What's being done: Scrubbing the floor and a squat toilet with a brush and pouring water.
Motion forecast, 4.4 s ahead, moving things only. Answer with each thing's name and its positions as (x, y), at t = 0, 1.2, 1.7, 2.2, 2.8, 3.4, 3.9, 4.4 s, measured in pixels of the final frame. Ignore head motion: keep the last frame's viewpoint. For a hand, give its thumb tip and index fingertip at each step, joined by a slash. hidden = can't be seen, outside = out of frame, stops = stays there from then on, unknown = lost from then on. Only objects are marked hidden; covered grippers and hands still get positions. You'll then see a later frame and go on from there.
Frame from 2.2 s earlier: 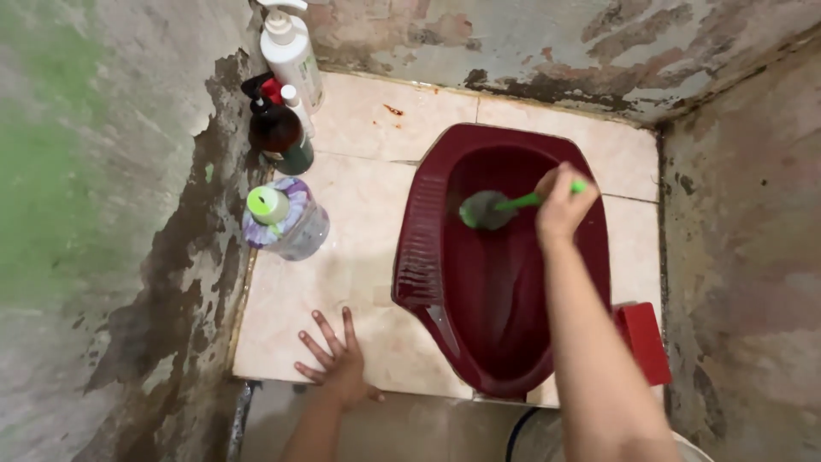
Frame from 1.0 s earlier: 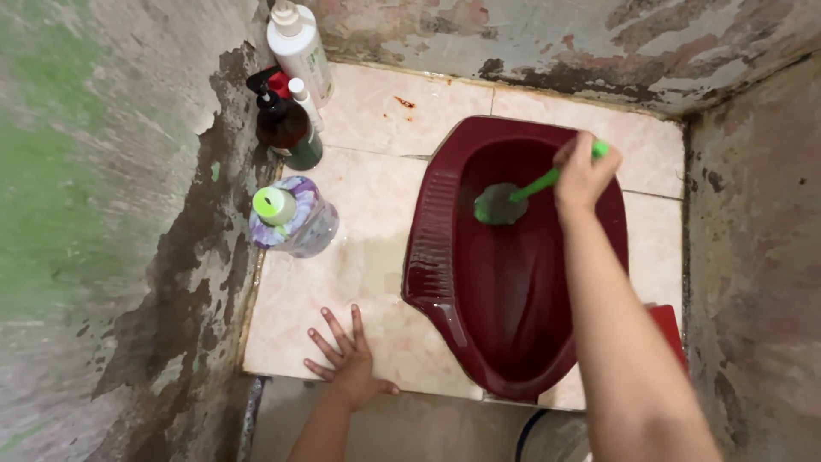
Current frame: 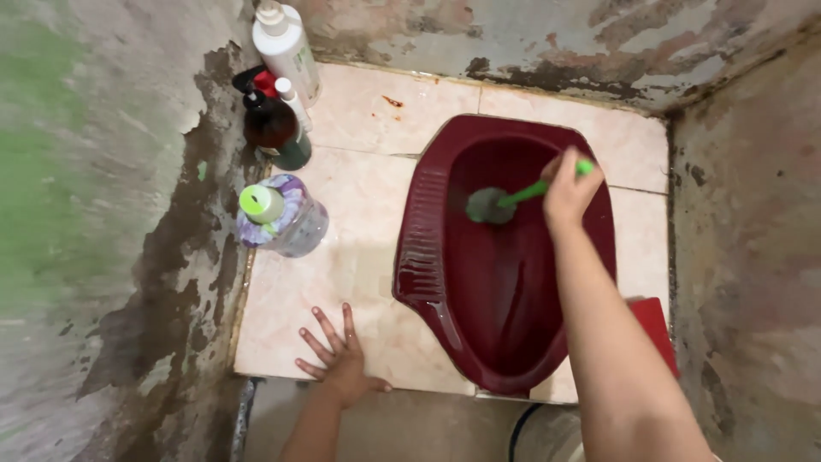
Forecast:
green long-handled toilet brush: (521, 195) (692, 95) (721, 70) (736, 54) (691, 105) stops
left hand: (391, 393)/(341, 305) (386, 382)/(339, 297) (395, 371)/(347, 291) (398, 367)/(349, 288) (389, 378)/(344, 292) (391, 378)/(342, 301) (323, 437)/(309, 380) (287, 422)/(260, 376)
right hand: (566, 143)/(550, 167) (802, 8)/outside outside outside (726, 93)/(768, 75) (608, 459)/outside outside outside

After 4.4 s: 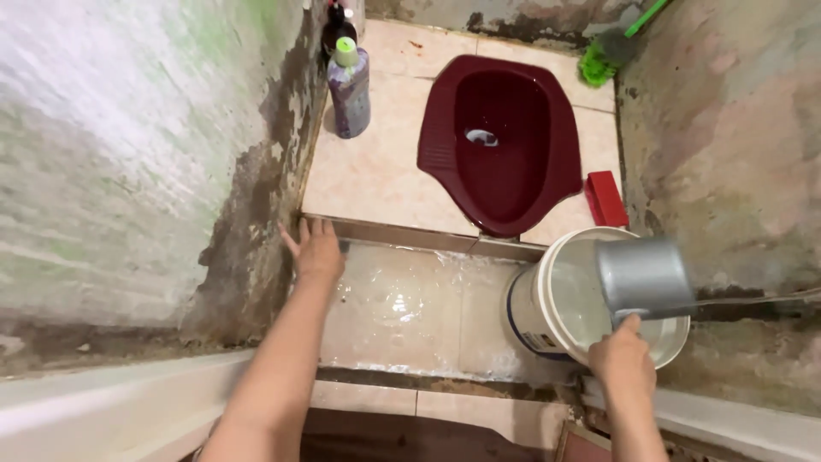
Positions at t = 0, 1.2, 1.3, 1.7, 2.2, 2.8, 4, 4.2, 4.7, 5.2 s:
gray plastic water dipper: (641, 278) (357, 277) (357, 282) (438, 232) (488, 177) (495, 337) (500, 189) (511, 158) (488, 322) (375, 286)
left hand: (343, 255)/(323, 216) (341, 241)/(322, 217) (337, 233)/(322, 213) (350, 224)/(336, 193) (386, 227)/(366, 190) (397, 222)/(374, 191) stops
right hand: (606, 340)/(629, 322) (376, 306)/(376, 316) (388, 301)/(383, 316) (493, 255)/(473, 267) (513, 242)/(502, 231) (468, 370)/(480, 369) (561, 231)/(535, 238) (559, 211)/(531, 213) (472, 360)/(483, 349) (387, 343)/(384, 323)

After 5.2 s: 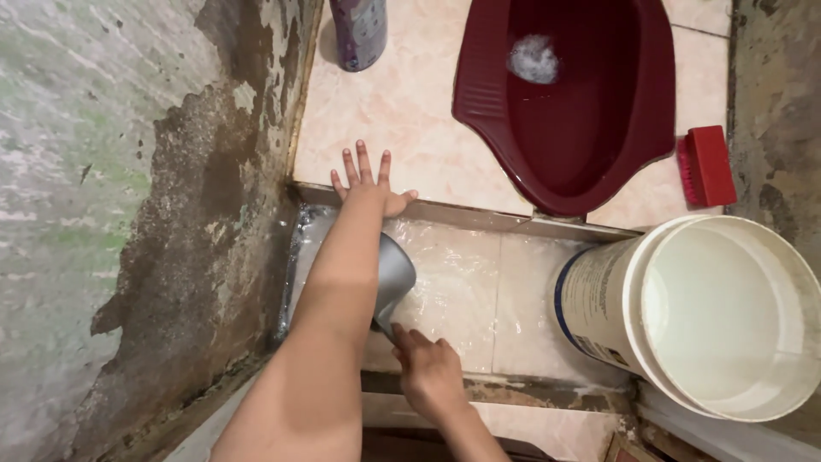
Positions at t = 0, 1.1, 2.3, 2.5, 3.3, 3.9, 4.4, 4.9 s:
gray plastic water dipper: (391, 276) (512, 200) (447, 280) (520, 209) (522, 309) (397, 265) (481, 252) (561, 138)
right hand: (405, 348)/(402, 321) (590, 278)/(562, 279) (538, 310)/(513, 310) (622, 276)/(593, 280) (529, 368)/(534, 355) (409, 347)/(404, 317) (597, 292)/(592, 315) (628, 236)/(591, 229)

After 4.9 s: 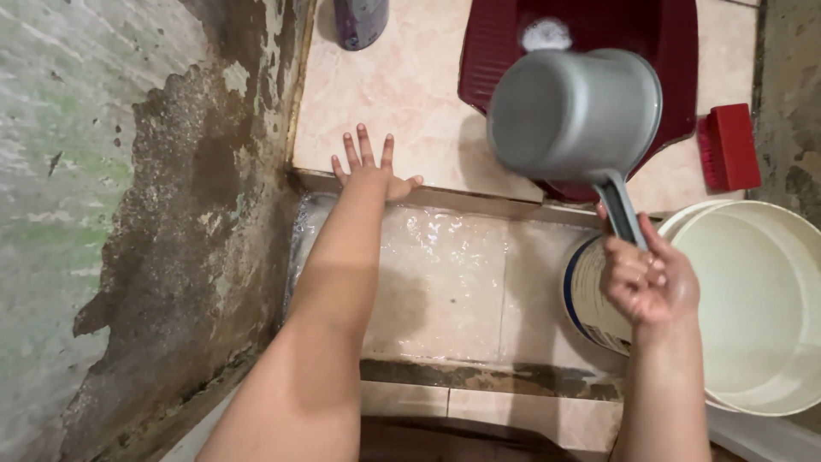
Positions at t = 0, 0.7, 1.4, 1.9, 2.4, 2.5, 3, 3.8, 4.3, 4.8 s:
gray plastic water dipper: (575, 118) (505, 284) (452, 268) (591, 106) (501, 281) (531, 313) (395, 257) (576, 139) (515, 238) (456, 254)
right hand: (645, 221)/(607, 215) (458, 360)/(485, 314) (561, 308)/(530, 301) (647, 231)/(621, 202) (545, 367)/(535, 344) (529, 377)/(540, 355) (415, 351)/(405, 311) (655, 219)/(625, 222) (567, 335)/(554, 321) (428, 342)/(439, 308)

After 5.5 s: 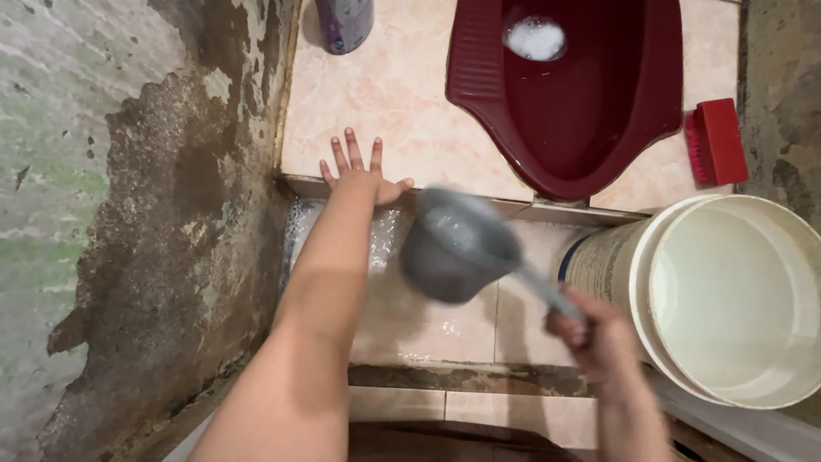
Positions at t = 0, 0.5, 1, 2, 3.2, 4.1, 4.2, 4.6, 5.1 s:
gray plastic water dipper: (460, 246) (567, 116) (528, 315) (525, 179) (418, 254) (558, 118) (554, 115) (509, 290) (389, 253)
right hand: (577, 290)/(550, 291) (615, 241)/(591, 215) (500, 365)/(511, 351) (612, 248)/(595, 263) (401, 340)/(411, 307) (643, 192)/(600, 185) (627, 194)/(588, 186) (554, 353)/(547, 342) (397, 350)/(391, 309)

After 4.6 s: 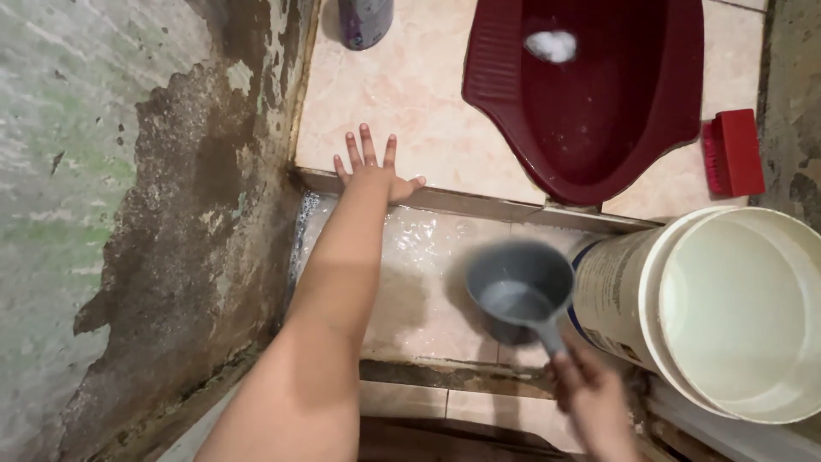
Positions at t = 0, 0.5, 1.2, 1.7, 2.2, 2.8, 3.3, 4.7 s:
gray plastic water dipper: (520, 291) (401, 249) (523, 177) (507, 216) (475, 262) (414, 279) (583, 111) (414, 277)
right hand: (563, 357)/(555, 346) (405, 346)/(401, 305) (618, 242)/(598, 247) (615, 308)/(598, 294) (437, 343)/(449, 313) (522, 292)/(492, 292) (650, 236)/(623, 210) (518, 300)/(490, 305)

